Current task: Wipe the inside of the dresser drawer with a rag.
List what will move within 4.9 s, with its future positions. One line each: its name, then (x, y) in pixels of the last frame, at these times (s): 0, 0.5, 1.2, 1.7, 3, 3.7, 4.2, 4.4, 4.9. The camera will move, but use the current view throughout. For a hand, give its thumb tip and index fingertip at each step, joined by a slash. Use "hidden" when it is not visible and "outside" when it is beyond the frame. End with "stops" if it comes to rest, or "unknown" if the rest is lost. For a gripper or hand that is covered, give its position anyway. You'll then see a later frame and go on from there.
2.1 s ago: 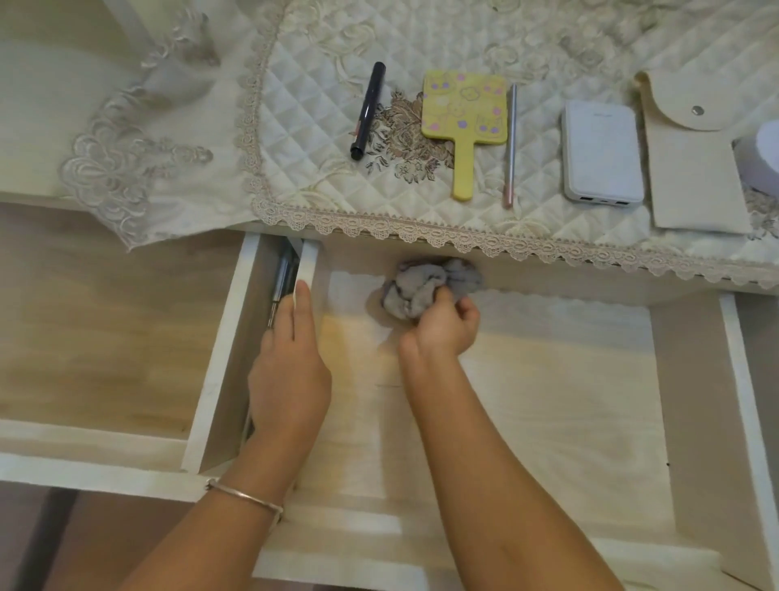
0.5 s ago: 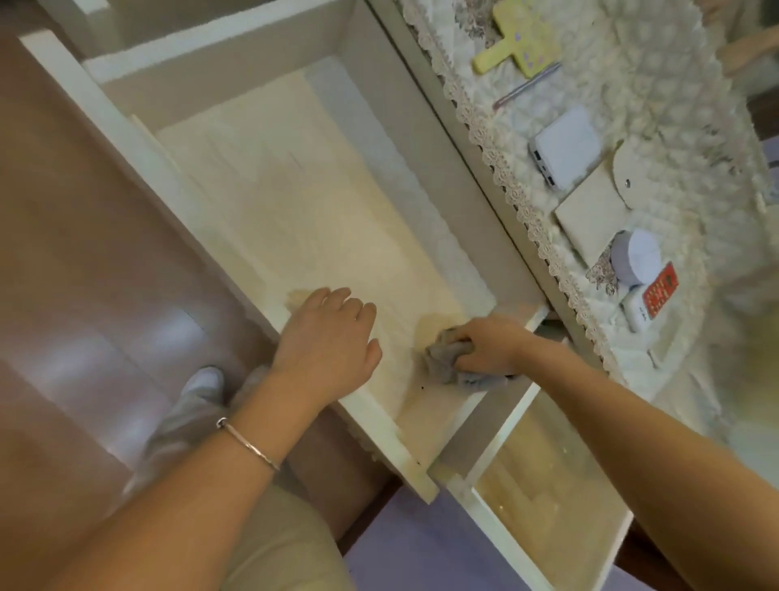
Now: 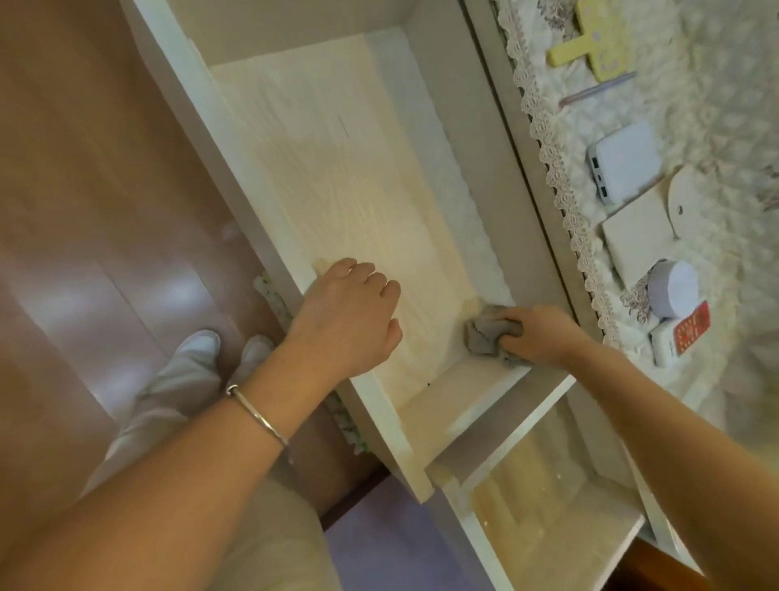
gray rag: (489, 333) (467, 351) (450, 367) (415, 399) (597, 555) (528, 427) (552, 373) (533, 386) (544, 396)
left hand: (399, 315)/(378, 302) (392, 315)/(362, 305) (403, 318)/(373, 294) (390, 318)/(354, 307) (569, 518)/(545, 453) (506, 471)/(532, 415) (518, 476)/(537, 418) (517, 479)/(533, 416) (513, 472)/(535, 416)
right hand: (501, 335)/(486, 316) (485, 350)/(471, 337) (475, 365)/(466, 362) (439, 400)/(436, 398) (612, 559)/(612, 531) (504, 446)/(534, 430) (556, 383)/(570, 365) (534, 399)/(544, 381) (545, 413)/(554, 392)

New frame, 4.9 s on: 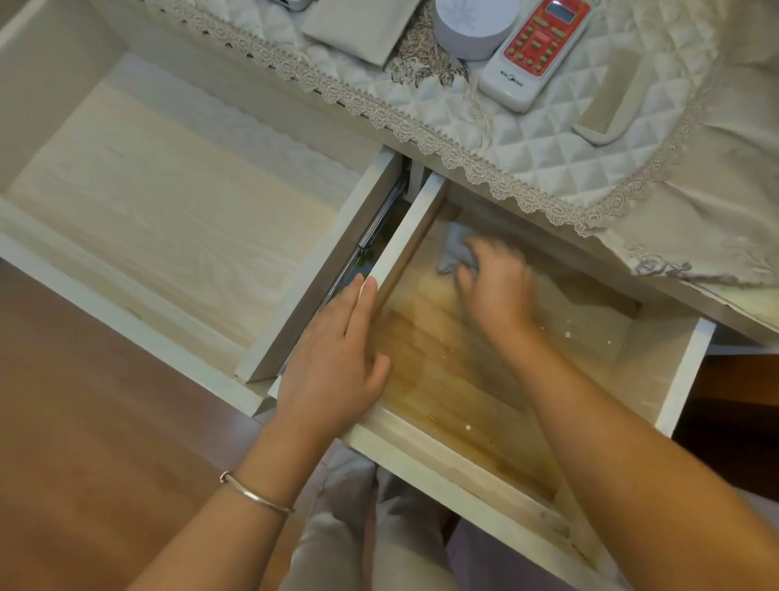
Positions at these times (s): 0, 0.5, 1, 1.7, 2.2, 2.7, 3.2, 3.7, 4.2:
gray rag: (456, 250) (465, 415) (388, 357) (443, 336) (547, 277) (520, 286) (559, 343) (544, 319) (552, 356)
left hand: (386, 344)/(374, 270) (371, 333)/(372, 272) (372, 335)/(372, 272) (400, 278)/(395, 231) (387, 281)/(391, 233) (384, 281)/(394, 230) stops
right hand: (468, 267)/(469, 239) (478, 452)/(461, 419) (389, 383)/(380, 370) (462, 346)/(452, 325) (561, 284)/(570, 262) (526, 301)/(537, 286) (575, 348)/(587, 329) (560, 323)/(565, 303) (565, 363)/(575, 341)

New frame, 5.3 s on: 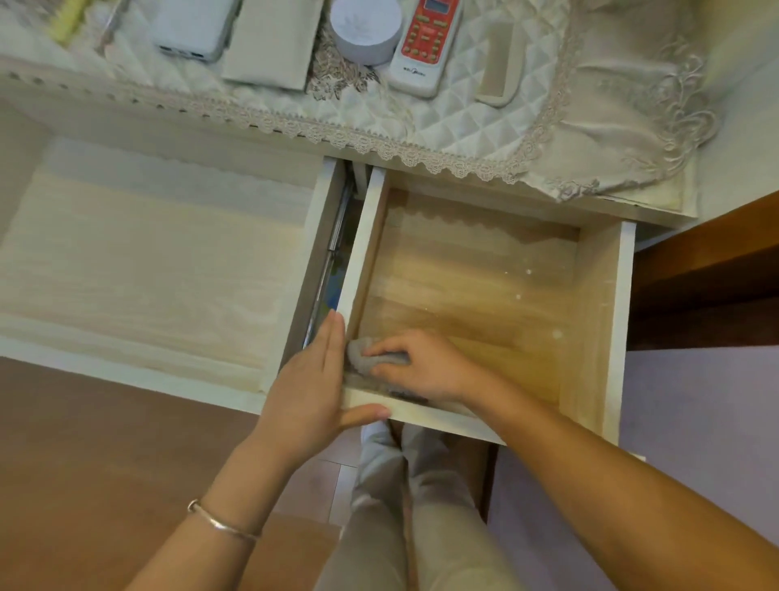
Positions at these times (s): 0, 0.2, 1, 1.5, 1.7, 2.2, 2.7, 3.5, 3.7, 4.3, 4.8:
gray rag: (375, 361) (425, 376) (535, 397) (400, 370) (375, 349) (387, 254) (392, 229) (536, 228) (451, 216) (515, 224) (431, 225)
left hand: (392, 401)/(337, 321) (396, 408)/(338, 315) (398, 399)/(341, 305) (353, 305)/(341, 269) (354, 305)/(344, 268) (351, 306)/(342, 267) (352, 304)/(345, 271) (379, 224)/(366, 180) (376, 226)/(364, 180) (379, 230)/(369, 188) (377, 231)/(364, 188)
right hand: (369, 362)/(357, 345) (430, 382)/(411, 371) (541, 405)/(523, 391) (406, 361)/(393, 345) (380, 331)/(372, 320) (383, 239)/(392, 223) (388, 212)/(394, 198) (556, 221)/(578, 216) (462, 209)/(473, 201) (541, 224)/(553, 215) (448, 206)/(455, 197)

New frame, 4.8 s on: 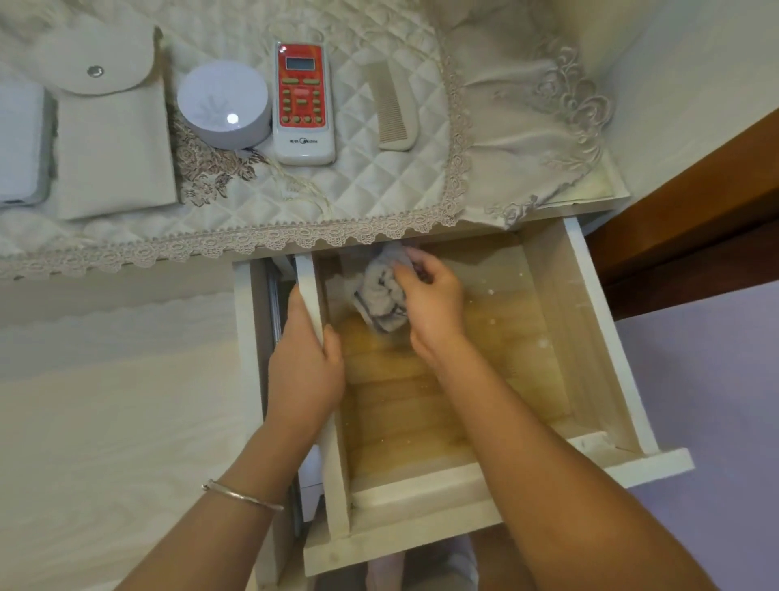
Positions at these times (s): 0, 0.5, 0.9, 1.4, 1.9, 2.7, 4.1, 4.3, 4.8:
gray rag: (382, 290) (516, 264) (499, 262) (511, 266) (548, 402) (528, 306) hidden hidden hidden
left hand: (327, 321)/(294, 278) (476, 419)/(445, 395) (481, 437)/(460, 445) (476, 439)/(468, 443) (477, 429)/(453, 421) (481, 427)/(452, 422) unknown
right hand: (392, 263)/(396, 252) (546, 268)/(520, 251) (537, 271)/(522, 262) (537, 258)/(526, 252) (599, 405)/(590, 405) (563, 290)/(550, 290) unknown

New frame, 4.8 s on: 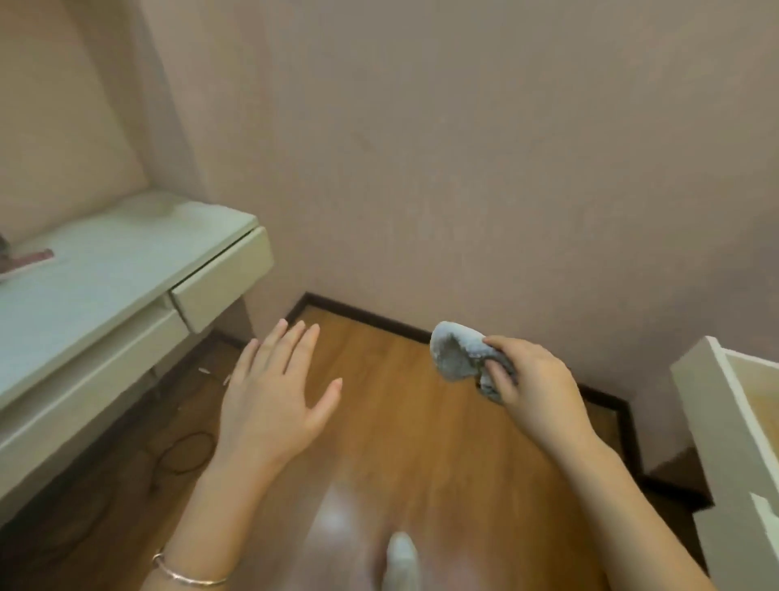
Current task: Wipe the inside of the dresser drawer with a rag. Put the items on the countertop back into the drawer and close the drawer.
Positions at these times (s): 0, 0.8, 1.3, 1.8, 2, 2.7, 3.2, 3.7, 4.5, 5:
gray rag: (464, 353) (236, 169) (158, 189) (158, 193) (158, 192) (168, 179) hidden hidden hidden hidden
left hand: (341, 374)/(312, 326) (188, 210)/(161, 197) (117, 205)/(98, 205) (120, 219)/(105, 222) (122, 223)/(107, 225) (228, 181)/(226, 171) (428, 205)/(439, 185) (652, 287)/(679, 268) outside outside
right hand: (489, 360)/(483, 336) (260, 186)/(254, 181) (179, 197)/(180, 204) (175, 215)/(174, 220) (165, 212)/(173, 224) (276, 186)/(293, 174) (482, 224)/(523, 201) (723, 365)/outside outside outside

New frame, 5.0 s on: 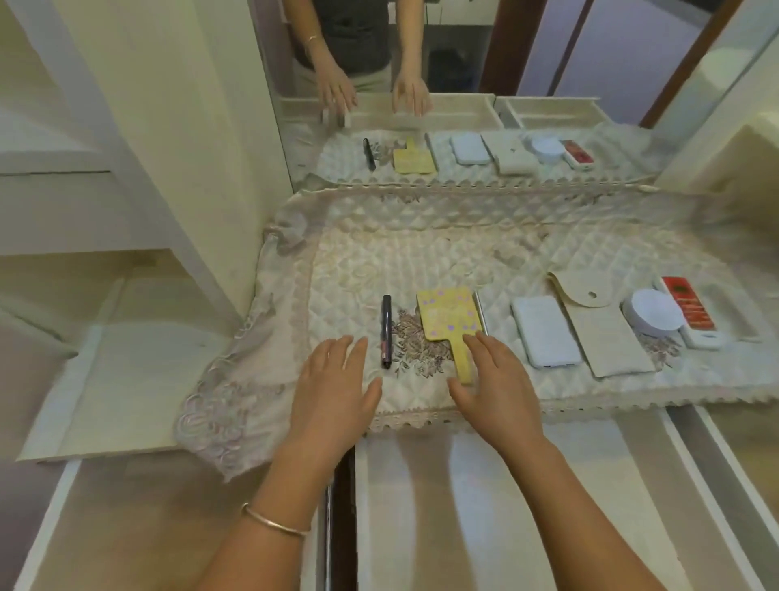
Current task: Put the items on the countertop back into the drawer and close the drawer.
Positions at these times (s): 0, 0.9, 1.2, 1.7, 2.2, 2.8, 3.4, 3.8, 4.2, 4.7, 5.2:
black pen: (386, 331) (380, 328) (368, 359) (414, 482) (589, 495) (621, 495) (610, 508) (613, 519) stops
yellow hand mirror: (449, 317) (450, 321) (451, 336) (544, 474) (744, 514) (766, 466) (730, 477) (744, 473) stops
thin silver pencil: (481, 312) (481, 312) (481, 312) (481, 312) (481, 312) (481, 312) (481, 312) (481, 312) (481, 312) (483, 316) (549, 350)
white power bank: (545, 331) (545, 331) (545, 331) (545, 331) (545, 331) (545, 331) (545, 331) (545, 331) (545, 331) (536, 320) (593, 343)
left hand: (378, 377)/(360, 340) (381, 343)/(372, 348) (367, 379)/(362, 380) (418, 523)/(410, 510) (624, 542)/(599, 526) (665, 520)/(645, 520) (656, 531)/(642, 533) (651, 491)/(614, 465) (546, 375)/(525, 353) (491, 337)/(476, 334) (555, 377)/(548, 375)
right hand: (451, 379)/(465, 336) (465, 352)/(469, 337) (467, 374)/(474, 355) (561, 547)/(569, 526) (777, 579)/(775, 558) outside (747, 517)/(749, 505) outside (643, 380)/(643, 335) (519, 340)/(547, 305) (594, 372)/(610, 327)

